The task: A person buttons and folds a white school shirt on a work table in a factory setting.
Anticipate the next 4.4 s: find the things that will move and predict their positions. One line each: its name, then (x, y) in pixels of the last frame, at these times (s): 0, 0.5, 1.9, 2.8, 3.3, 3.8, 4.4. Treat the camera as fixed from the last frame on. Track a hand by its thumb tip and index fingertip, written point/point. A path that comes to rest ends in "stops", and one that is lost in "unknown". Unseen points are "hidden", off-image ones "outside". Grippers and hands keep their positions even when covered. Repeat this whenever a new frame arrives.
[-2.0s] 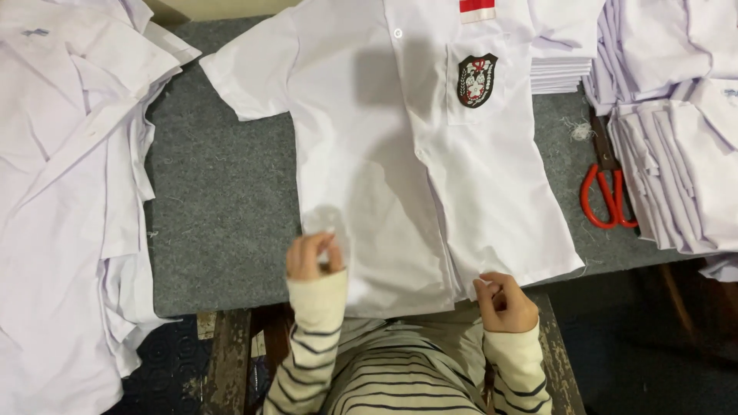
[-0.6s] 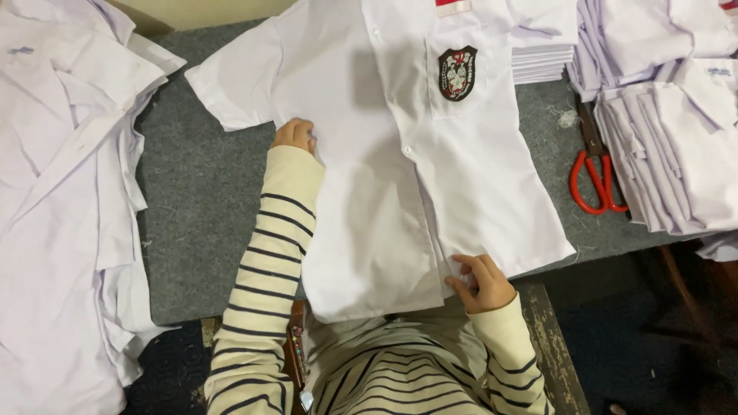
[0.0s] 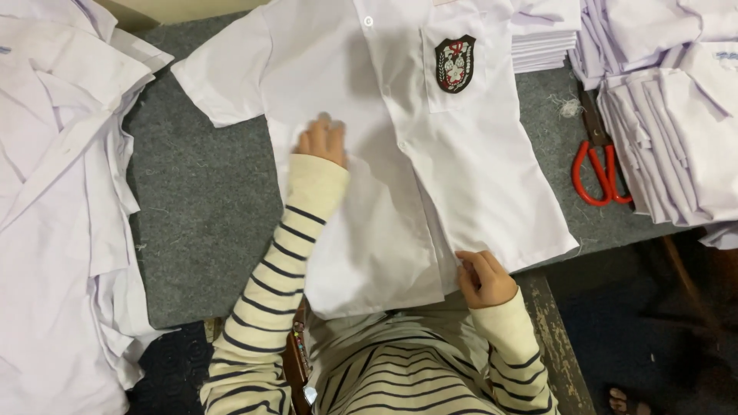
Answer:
left hand: (341, 154)/(341, 133) (403, 124)/(394, 127) (406, 136)/(383, 109) (412, 140)/(404, 125) (410, 144)/(400, 126) stops
right hand: (462, 268)/(458, 255) (444, 283)/(439, 267) (529, 130)/(537, 127) (532, 125)/(545, 112) (502, 206)/(524, 182) (471, 211)/(482, 190) (460, 270)/(469, 240)

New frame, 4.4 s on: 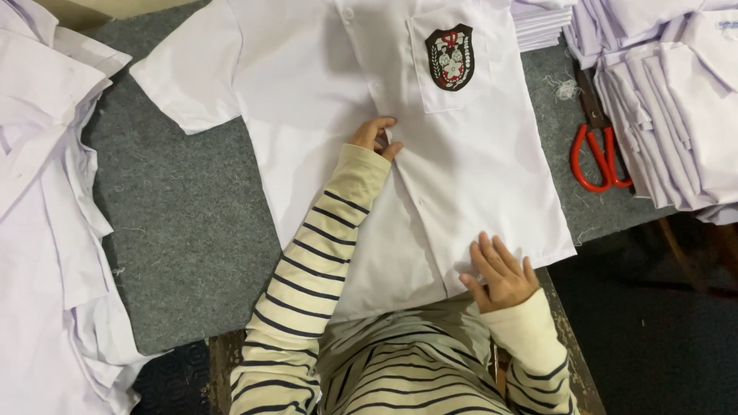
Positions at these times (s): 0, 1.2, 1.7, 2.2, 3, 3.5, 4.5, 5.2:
left hand: (400, 145)/(392, 122) (402, 147)/(393, 121) (397, 143)/(396, 121) (394, 157)/(386, 138) (396, 153)/(384, 131) (393, 155)/(388, 113) (415, 213)/(409, 207) (423, 212)/(412, 204)
right hand: (464, 277)/(472, 245) (467, 232)/(466, 225) (413, 228)/(420, 211) (423, 212)/(422, 200) (423, 211)/(421, 201) (425, 224)/(423, 214) (437, 209)/(438, 203) (432, 210)/(434, 203)

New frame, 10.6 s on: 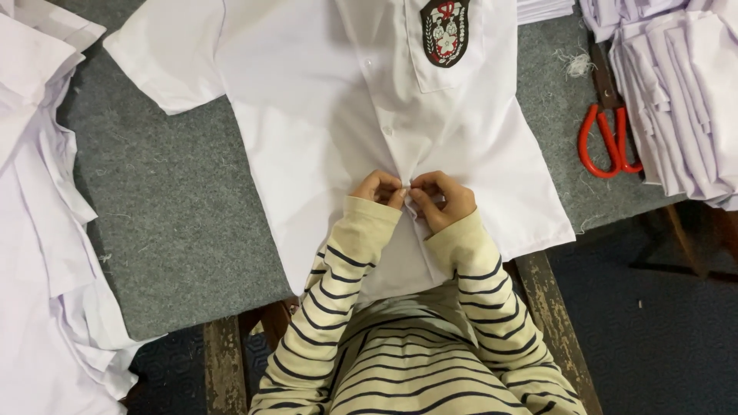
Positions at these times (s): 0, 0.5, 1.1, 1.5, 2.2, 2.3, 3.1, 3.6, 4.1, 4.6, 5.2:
white short-sleeved school shirt with pocket badge: (387, 116) (386, 118) (384, 120) (385, 121) (386, 125) (386, 128) (376, 131) (366, 160) (367, 164) (367, 180) (371, 154)
left hand: (405, 188)/(400, 184) (400, 192)/(390, 166) (413, 222)/(403, 213) (415, 250)/(417, 215) (417, 265)/(414, 232) (393, 268)/(399, 247) (263, 320)/(263, 344) (260, 349)/(243, 360) (263, 333)/(250, 353) (222, 303)/(225, 294) (200, 120)/(185, 112)
right hand: (415, 189)/(416, 186) (405, 201)/(413, 188) (446, 242)/(448, 240) (421, 273)/(425, 251) (424, 304)/(423, 269) (438, 312)/(432, 270) (558, 242)/(567, 251) (527, 291)/(552, 300) (524, 277)/(536, 287) (545, 237)/(562, 214) (512, 29)/(490, 43)

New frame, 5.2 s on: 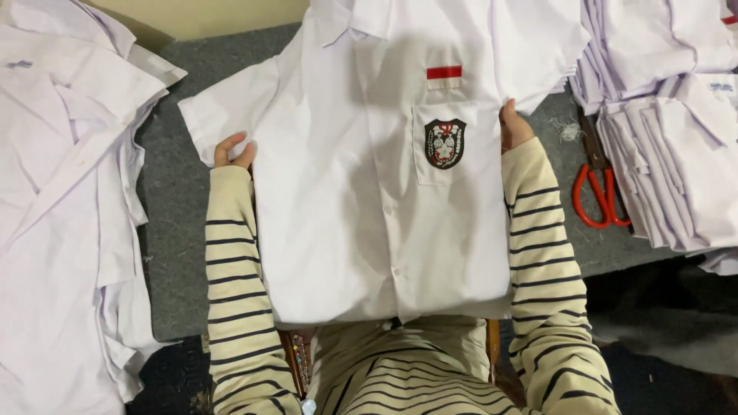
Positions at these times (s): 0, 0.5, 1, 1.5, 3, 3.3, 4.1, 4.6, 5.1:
white short-sleeved school shirt with pocket badge: (386, 190) (385, 187) (384, 188) (388, 195) (395, 232) stops
left hand: (249, 146)/(237, 139) (235, 144)/(214, 128) (235, 140)/(207, 124) (231, 201)/(190, 186) (222, 188)/(217, 190) (226, 188)/(218, 180) (328, 184)/(333, 158) (328, 183)/(330, 151) (331, 156)/(330, 152)
right hand: (512, 99)/(494, 109) (522, 109)/(519, 111) (519, 101)/(510, 111) (552, 153)/(554, 163) (519, 140)/(532, 143) (517, 138)/(528, 123) (429, 160)/(428, 137) (428, 159)/(426, 136) (389, 139)/(395, 126)

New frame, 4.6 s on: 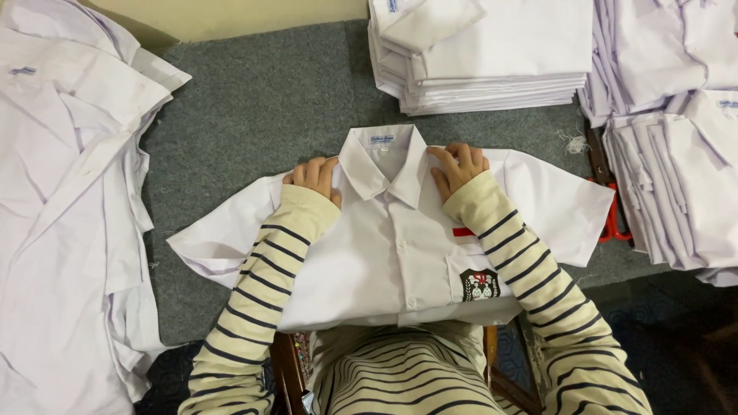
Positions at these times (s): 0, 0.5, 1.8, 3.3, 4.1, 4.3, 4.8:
left hand: (333, 194)/(335, 162) (336, 166)/(335, 162) (343, 162)/(342, 156) (307, 168)/(290, 176) (214, 207)/(198, 210) (229, 207)/(208, 193) (383, 180)/(375, 151)
right hand: (435, 174)/(432, 150) (396, 154)/(402, 141) (363, 147)/(366, 140) (359, 140)/(367, 144) (355, 142)/(365, 143) (364, 136)/(371, 134) (393, 167)/(399, 145)

